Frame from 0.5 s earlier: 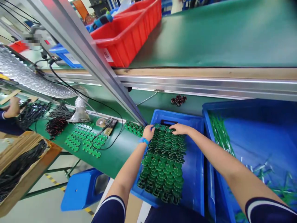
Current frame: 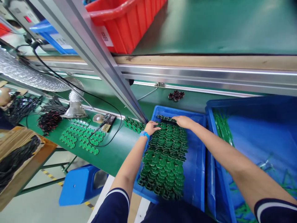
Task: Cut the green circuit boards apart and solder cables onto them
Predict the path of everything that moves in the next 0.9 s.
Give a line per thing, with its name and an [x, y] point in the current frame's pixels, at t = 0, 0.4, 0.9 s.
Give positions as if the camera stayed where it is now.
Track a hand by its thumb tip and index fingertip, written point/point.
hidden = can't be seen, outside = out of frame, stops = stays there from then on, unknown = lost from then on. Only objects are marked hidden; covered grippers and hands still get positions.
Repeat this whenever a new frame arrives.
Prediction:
green circuit board panel: [166, 119] [164, 123] [171, 123]
left hand: [161, 128]/[159, 124] [159, 126]/[158, 123] [153, 126]/[153, 122]
right hand: [173, 124]/[172, 121] [171, 127]/[169, 122] [251, 159]/[259, 150]

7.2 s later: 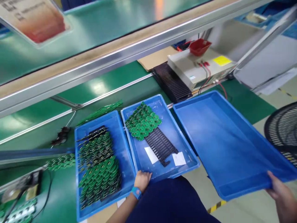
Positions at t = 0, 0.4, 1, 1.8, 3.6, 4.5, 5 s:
worn blue plastic tray: [159, 138] [152, 138] stops
stack of green circuit boards: [144, 126] [144, 126] [140, 130] [136, 127] [63, 169] [61, 167] [61, 167]
stack of green circuit boards: [138, 113] [138, 113] [138, 113] [138, 113] [114, 132] [139, 118] [138, 119]
left hand: [151, 173]/[149, 178] [139, 144]/[138, 140] [119, 159]/[119, 156] [134, 135]/[130, 130] [64, 178]/[62, 179] [66, 208]/[66, 206] outside

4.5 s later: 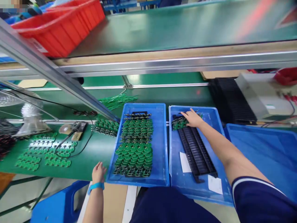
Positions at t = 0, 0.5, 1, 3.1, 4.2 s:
stack of green circuit boards: [185, 120] [184, 120] [163, 114] [104, 135] [104, 135]
black slotted rack: [196, 149] [196, 149] [196, 149] [193, 144] outside
white paper slip: [185, 162] [185, 162] [185, 162] [185, 162] [222, 181]
left hand: [103, 162]/[102, 160] [96, 176]/[97, 175] [92, 188]/[94, 187] [104, 152]/[101, 150] [225, 184]/[221, 177]
right hand: [187, 124]/[182, 114] [188, 122]/[182, 119] [169, 120]/[166, 112] [215, 167]/[217, 166] outside

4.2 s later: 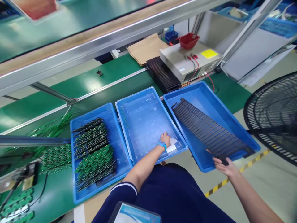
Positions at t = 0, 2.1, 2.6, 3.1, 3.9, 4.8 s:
blue plastic tray: [209, 121] [209, 121] [209, 128] [214, 137] [159, 127] [149, 129]
black slotted rack: [211, 130] [182, 120] [182, 120] [190, 129] [149, 123] [158, 124]
white paper slip: [173, 141] [114, 146] stops
white paper slip: [171, 148] [112, 148] stops

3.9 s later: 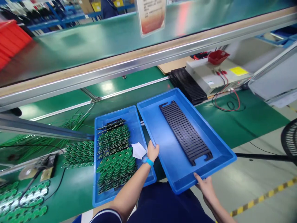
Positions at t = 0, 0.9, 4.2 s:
blue plastic tray: [185, 136] [178, 133] [187, 138]
stack of black slotted racks: [187, 85] [189, 85] [179, 132]
left hand: [157, 144]/[156, 140] [156, 142]/[153, 138] [164, 170]/[160, 165]
right hand: [194, 174]/[195, 170] [202, 94]/[199, 95] [226, 175]/[225, 187]

